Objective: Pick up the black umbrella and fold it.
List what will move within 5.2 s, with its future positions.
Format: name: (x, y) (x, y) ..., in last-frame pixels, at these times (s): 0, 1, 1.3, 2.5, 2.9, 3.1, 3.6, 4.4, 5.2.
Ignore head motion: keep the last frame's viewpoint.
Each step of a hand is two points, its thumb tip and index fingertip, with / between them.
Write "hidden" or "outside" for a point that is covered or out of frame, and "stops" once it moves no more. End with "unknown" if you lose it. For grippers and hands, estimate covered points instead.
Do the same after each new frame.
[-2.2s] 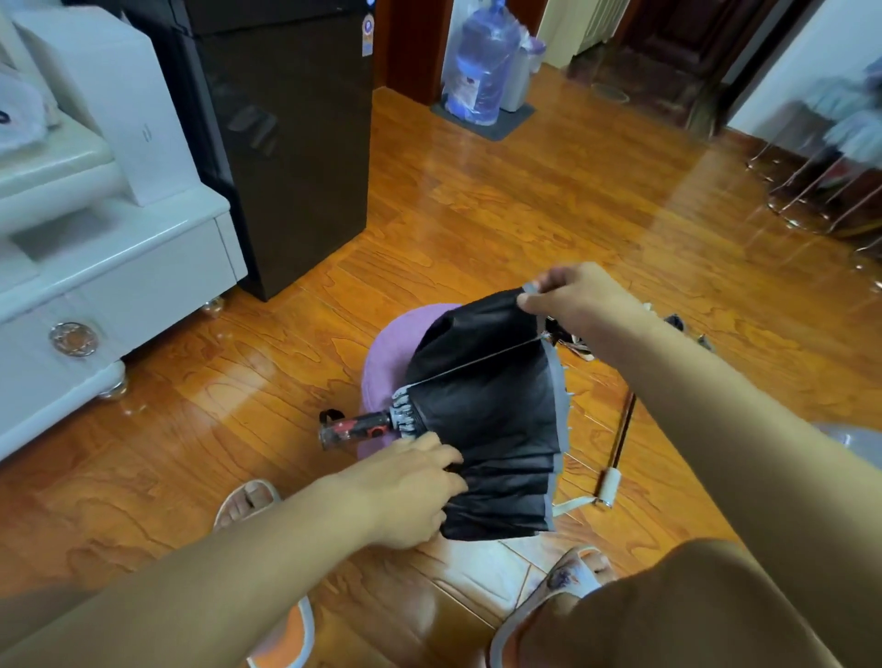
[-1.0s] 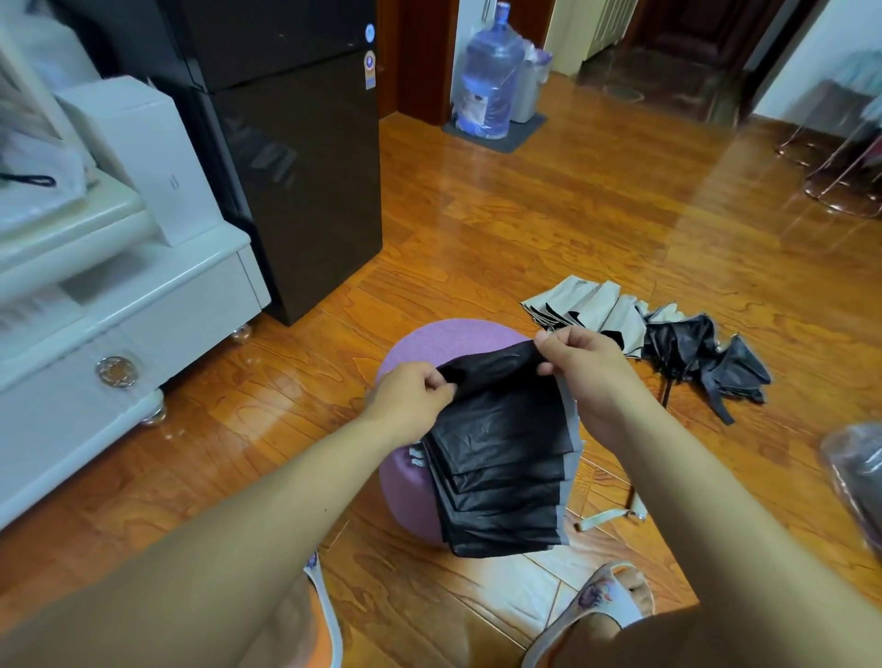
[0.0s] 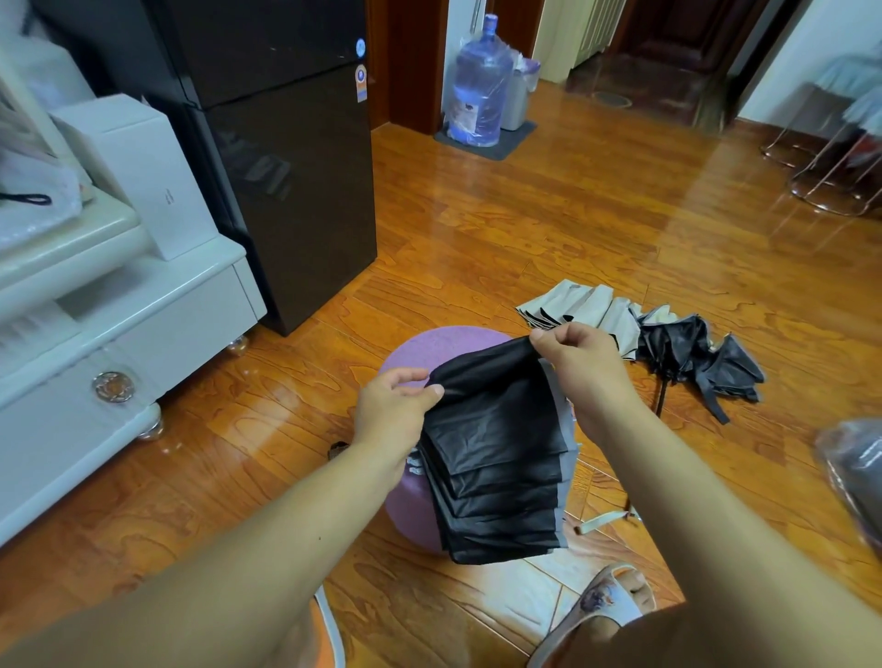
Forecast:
black folding umbrella with gray trim: (493, 448) (493, 444) (494, 445) (478, 449) (532, 440) (574, 381) (588, 388) (470, 351) (468, 374)
left hand: (442, 387)/(431, 374) (435, 375)/(445, 339) (437, 377)/(442, 345) (394, 468)/(394, 442) (422, 477)/(490, 407) (442, 485)/(527, 400) (470, 515)/(551, 433) (429, 355)/(411, 394) (407, 421)/(382, 410)
right hand: (532, 325)/(542, 348) (552, 322)/(536, 321) (554, 319)/(539, 320) (491, 521)/(490, 442) (537, 435)/(529, 464) (616, 371)/(567, 406) (601, 395)/(579, 406) (565, 316)/(541, 347) (634, 345)/(623, 364)

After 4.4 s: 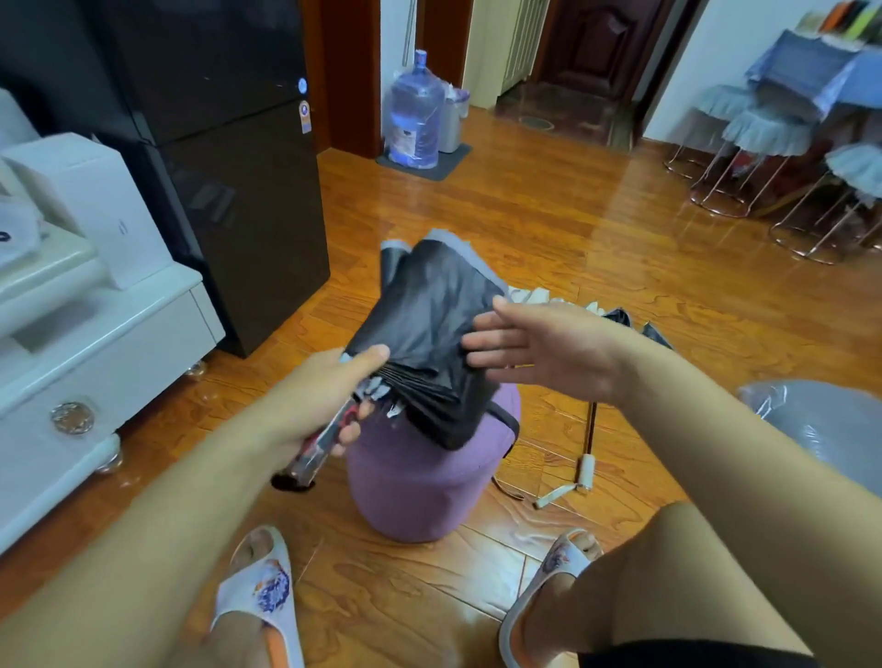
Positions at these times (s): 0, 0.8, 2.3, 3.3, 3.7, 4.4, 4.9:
black folding umbrella with gray trim: (420, 337) (420, 355) (399, 276) (453, 378) stops
left hand: (388, 343)/(375, 377) (375, 396)/(353, 391) (354, 368)/(336, 339) (400, 414)/(398, 392) (415, 386)/(417, 375) (414, 395)/(394, 341) (407, 408)/(413, 354)
right hand: (490, 302)/(477, 331) (541, 320)/(535, 335) (542, 325)/(533, 332) (502, 341)/(516, 353) (506, 338)/(514, 343) (507, 298)/(495, 295) (511, 303)/(501, 301)

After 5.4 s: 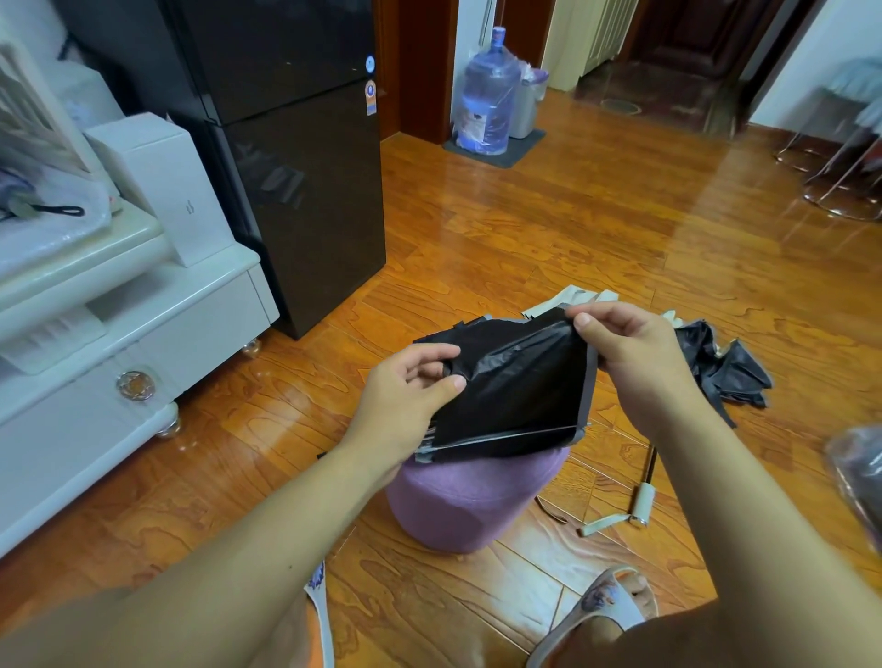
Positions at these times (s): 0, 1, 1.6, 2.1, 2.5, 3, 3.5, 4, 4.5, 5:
left hand: (460, 383)/(459, 347) (463, 387)/(446, 390) (445, 422)/(454, 417) (452, 425)/(456, 415) (462, 433)/(461, 408) (454, 414)/(457, 388) (460, 419)/(463, 383) (462, 428)/(458, 416) (448, 412)/(450, 402) (471, 411)/(460, 439)
right hand: (578, 315)/(563, 310) (606, 391)/(591, 391) (581, 405)/(571, 375) (580, 381)/(577, 376) (579, 375)/(576, 372) (578, 366)/(574, 364) (578, 372)/(575, 371) (585, 380)/(580, 378) (583, 370)/(584, 373) (584, 380)/(581, 363)

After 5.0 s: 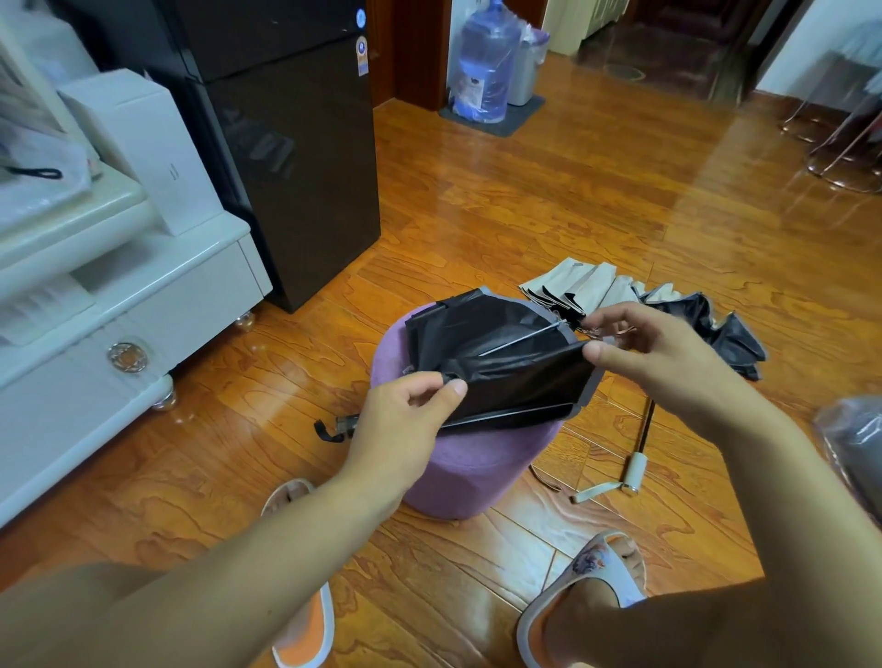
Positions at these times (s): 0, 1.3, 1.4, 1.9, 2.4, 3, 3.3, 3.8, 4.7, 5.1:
black folding umbrella with gray trim: (489, 362) (487, 365) (487, 363) (487, 360) (474, 350) (464, 361) (462, 364) (465, 388) (492, 337) (497, 372)
left hand: (466, 376)/(455, 405) (456, 388)/(460, 368) (456, 392)/(465, 385) (439, 332)/(445, 340) (420, 292)/(425, 302) (418, 417)/(398, 395) (425, 416)/(399, 419) (407, 459)/(396, 428) (372, 357)/(394, 327) (376, 354)/(396, 335)
right hand: (581, 345)/(578, 328) (589, 341)/(589, 336) (593, 351)/(593, 348) (538, 323)/(530, 304) (514, 326)/(514, 317) (498, 315)/(506, 302) (455, 371)/(467, 338) (476, 422)/(483, 374) (528, 373)/(550, 307) (533, 412)/(551, 379)

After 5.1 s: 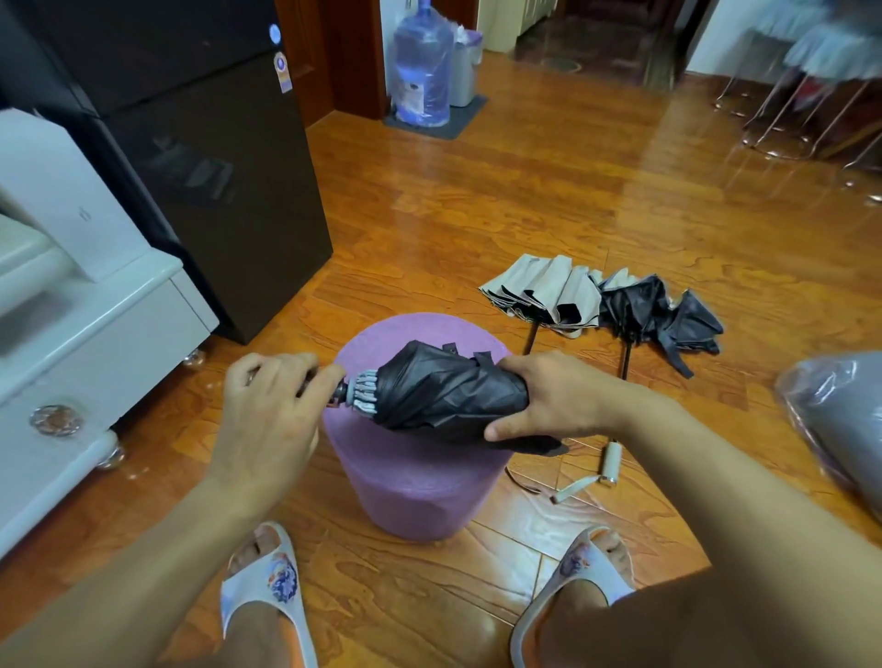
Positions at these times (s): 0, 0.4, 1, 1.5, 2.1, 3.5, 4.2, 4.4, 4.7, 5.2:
black folding umbrella with gray trim: (441, 394) (442, 378) (415, 424) (419, 417) (450, 454) (447, 436) (453, 435) (448, 432) (452, 435) (452, 445)
left hand: (307, 392)/(329, 368) (387, 449)/(387, 353) (412, 459)/(400, 379) (417, 466)/(391, 330) (422, 493)/(423, 385) (416, 478)/(412, 378) (424, 477)/(428, 382) (427, 480)/(400, 402) (431, 486)/(401, 412) (428, 490)/(401, 408)
right hand: (483, 431)/(501, 392) (478, 415)/(508, 375) (448, 456)/(473, 412) (469, 413)/(483, 381) (471, 411)/(489, 412) (531, 406)/(534, 410) (523, 395)/(537, 418) (522, 395)/(527, 408) (499, 402)/(505, 412) (480, 392)/(496, 413)

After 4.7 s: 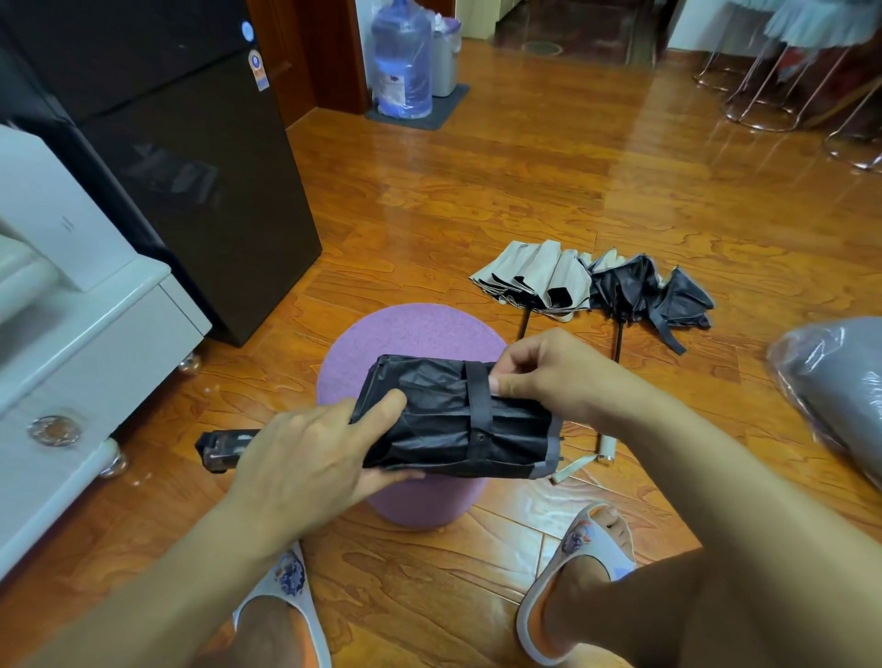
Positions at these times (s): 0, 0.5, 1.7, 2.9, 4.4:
black folding umbrella with gray trim: (441, 417) (442, 427) (436, 452) (445, 422) (416, 382)
left hand: (422, 467)/(390, 398) (419, 471)/(390, 395) (341, 472)/(389, 395) (314, 456)/(338, 432) (416, 442)/(412, 378)
right hand: (486, 384)/(492, 392) (466, 374)/(483, 394) (470, 398)/(491, 404) (501, 388)/(514, 393) (441, 346)/(444, 351)

